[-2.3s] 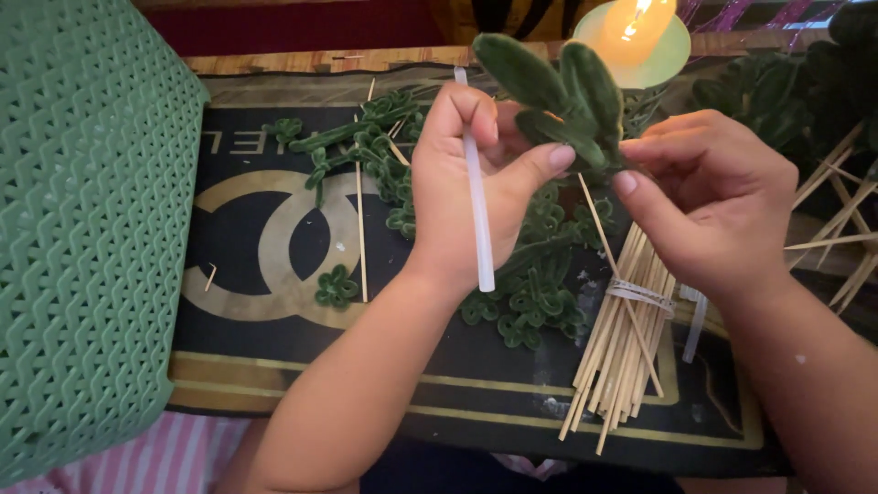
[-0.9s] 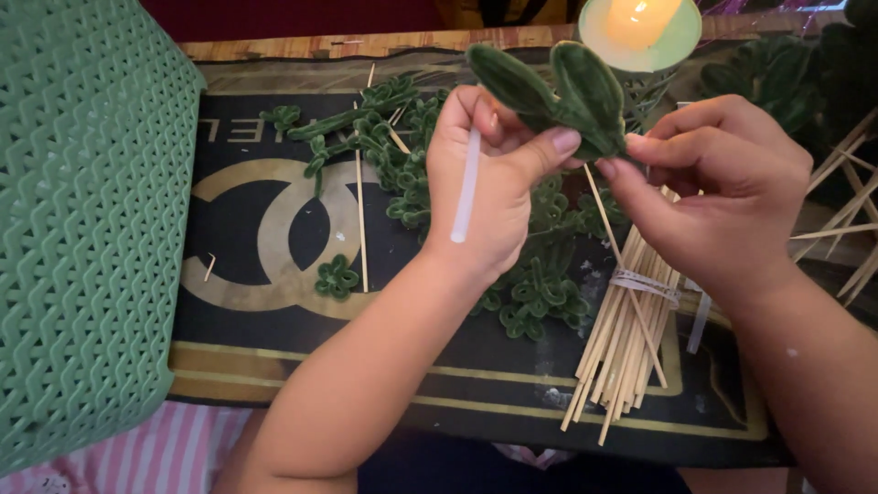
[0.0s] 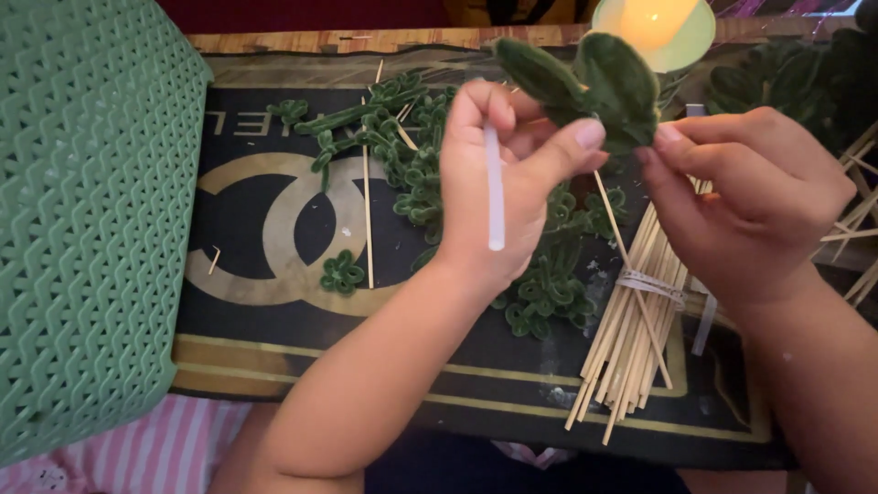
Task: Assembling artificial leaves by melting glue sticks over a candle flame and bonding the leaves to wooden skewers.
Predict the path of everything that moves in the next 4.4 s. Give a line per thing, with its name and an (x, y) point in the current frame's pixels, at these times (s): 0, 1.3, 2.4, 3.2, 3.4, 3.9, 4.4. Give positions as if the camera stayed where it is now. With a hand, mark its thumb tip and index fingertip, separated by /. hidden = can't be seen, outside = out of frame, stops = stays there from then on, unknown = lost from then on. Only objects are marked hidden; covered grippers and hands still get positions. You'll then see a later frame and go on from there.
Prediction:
translucent glue stick: (492, 172) (450, 161) (431, 138) outside stops
wooden skewer with green leaves: (604, 103) (659, 66) (729, 50) outside outside (817, 6) (810, 9)
left hand: (587, 134)/(506, 126) (540, 116)/(479, 118) (476, 62)/(464, 58) outside outside outside outside
right hand: (646, 135)/(666, 154) (668, 114)/(709, 119) (742, 84)/(744, 106) (844, 23)/(860, 86) (831, 30)/(855, 82) (824, 34)/(848, 79) (824, 33)/(843, 75)

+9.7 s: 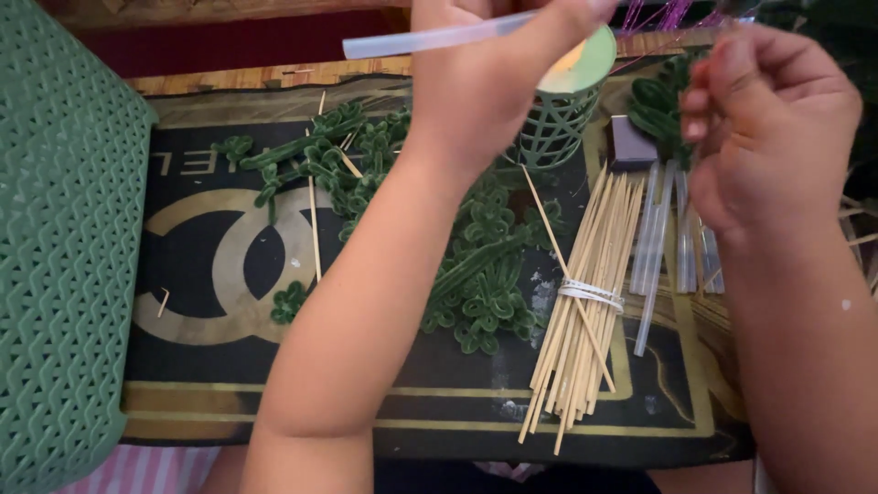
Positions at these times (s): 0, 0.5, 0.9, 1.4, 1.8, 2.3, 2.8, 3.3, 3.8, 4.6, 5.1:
translucent glue stick: (466, 33) (494, 44) (548, 72) (588, 95) (603, 93) (612, 138) (604, 89) (592, 73) (594, 84) (597, 88) (613, 69)
wooden skewer with green leaves: (727, 16) (690, 41) (693, 31) (680, 43) (684, 43) (696, 39) (691, 44) (698, 47) (695, 51) (689, 50) (670, 45)
left hand: outside (634, 13)/(603, 10) (657, 32)/(618, 60) (653, 51)/(621, 85) (653, 43)/(652, 50) (646, 52)/(672, 32) (664, 64)/(667, 78) (674, 47)/(629, 101) (681, 58)/(640, 108) (669, 60)/(637, 112) (648, 76)/(591, 110)
right hand: (721, 36)/(723, 51) (682, 82)/(692, 23) (689, 50)/(685, 53) (673, 67)/(678, 63) (677, 65)/(691, 66) (688, 59)/(700, 62) (684, 61)/(694, 60) (692, 65)/(699, 60) (676, 67)/(694, 62) (680, 71)/(694, 64) (654, 82)/(680, 74)

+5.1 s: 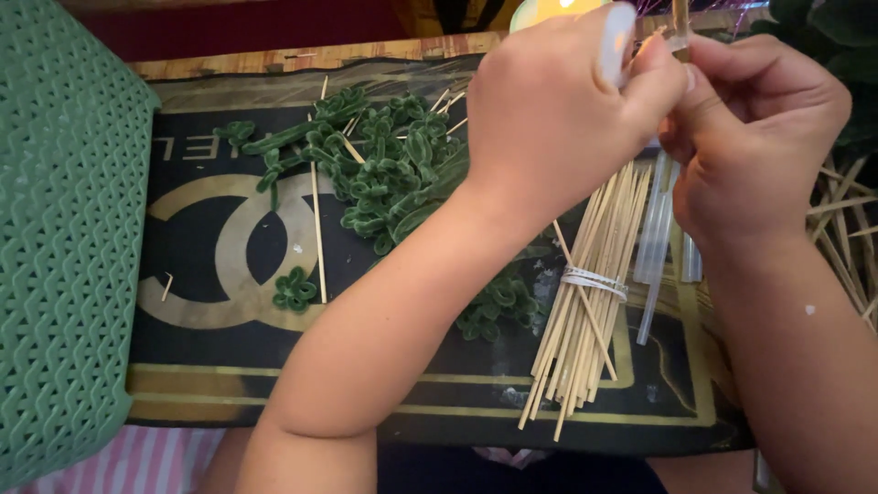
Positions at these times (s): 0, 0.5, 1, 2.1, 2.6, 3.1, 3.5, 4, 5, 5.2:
translucent glue stick: (620, 48) (169, 24) (448, 174) (400, 173) (403, 173) (440, 180) (427, 179) (406, 168) outside (431, 10)
wooden skewer with green leaves: (680, 25) (732, 27) (668, 39) (449, 118) (442, 96) (451, 95) (534, 162) (514, 199) (711, 6) (701, 6)
green chenille leaf: hidden hidden hidden (464, 164) (468, 143) (494, 138) (490, 160) (482, 189) outside outside
left hand: (657, 55)/(597, 91) outside (436, 188)/(453, 165) (447, 183)/(410, 171) (465, 147)/(407, 166) (480, 147)/(444, 165) (483, 169)/(432, 158) (454, 174)/(410, 155) outside outside
right hand: (663, 64)/(691, 55) (715, 65)/(734, 53) (660, 103)/(672, 80) (541, 185)/(531, 168) (539, 186)/(532, 172) (528, 177)/(552, 170) (531, 176)/(555, 175) (516, 216)/(541, 214) (705, 41)/(703, 68) (698, 46)/(700, 75)

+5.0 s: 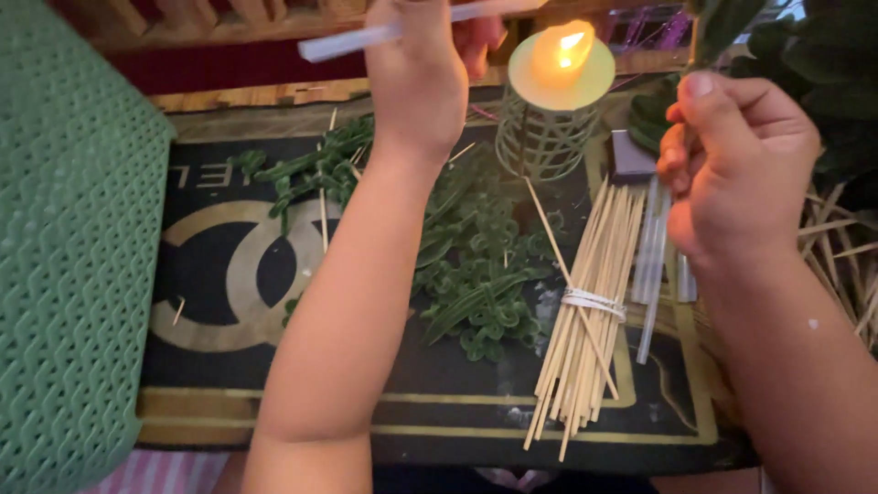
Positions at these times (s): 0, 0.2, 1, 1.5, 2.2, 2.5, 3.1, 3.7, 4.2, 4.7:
translucent glue stick: (412, 26) (438, 55) (470, 65) stops
wooden skewer with green leaves: (696, 48) (686, 48) (669, 55) (664, 56) stops
green chenille leaf: (720, 25) (712, 28) (693, 35) stops
left hand: outside/(481, 46) outside/(511, 8) (533, 50)/(524, 48) stops
right hand: (692, 79)/(691, 104) (686, 83)/(688, 109) (668, 90)/(670, 103) stops

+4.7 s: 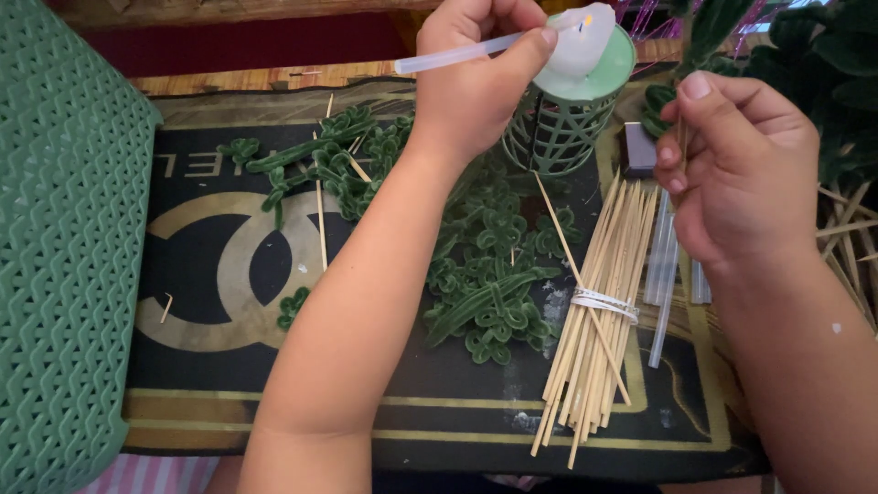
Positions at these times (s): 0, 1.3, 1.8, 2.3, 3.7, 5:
translucent glue stick: (483, 49) (587, 123) (614, 130) (568, 92) (619, 113) (392, 216)
wooden skewer with green leaves: (687, 48) (692, 43) (685, 46) (684, 47) (711, 52) (700, 65)
green chenille leaf: (715, 25) (715, 22) (706, 25) (705, 28) (726, 36) (716, 45)
left hand: (547, 33)/(540, 31) (644, 91)/(660, 72) (645, 118)/(671, 120) (632, 99)/(654, 93) (685, 105)/(673, 131) (436, 236)/(418, 218)
right hand: (688, 82)/(692, 98) (694, 79)/(710, 77) (685, 91)/(704, 77) (686, 97)/(705, 76) (702, 95)/(725, 70) (693, 108)/(717, 95)

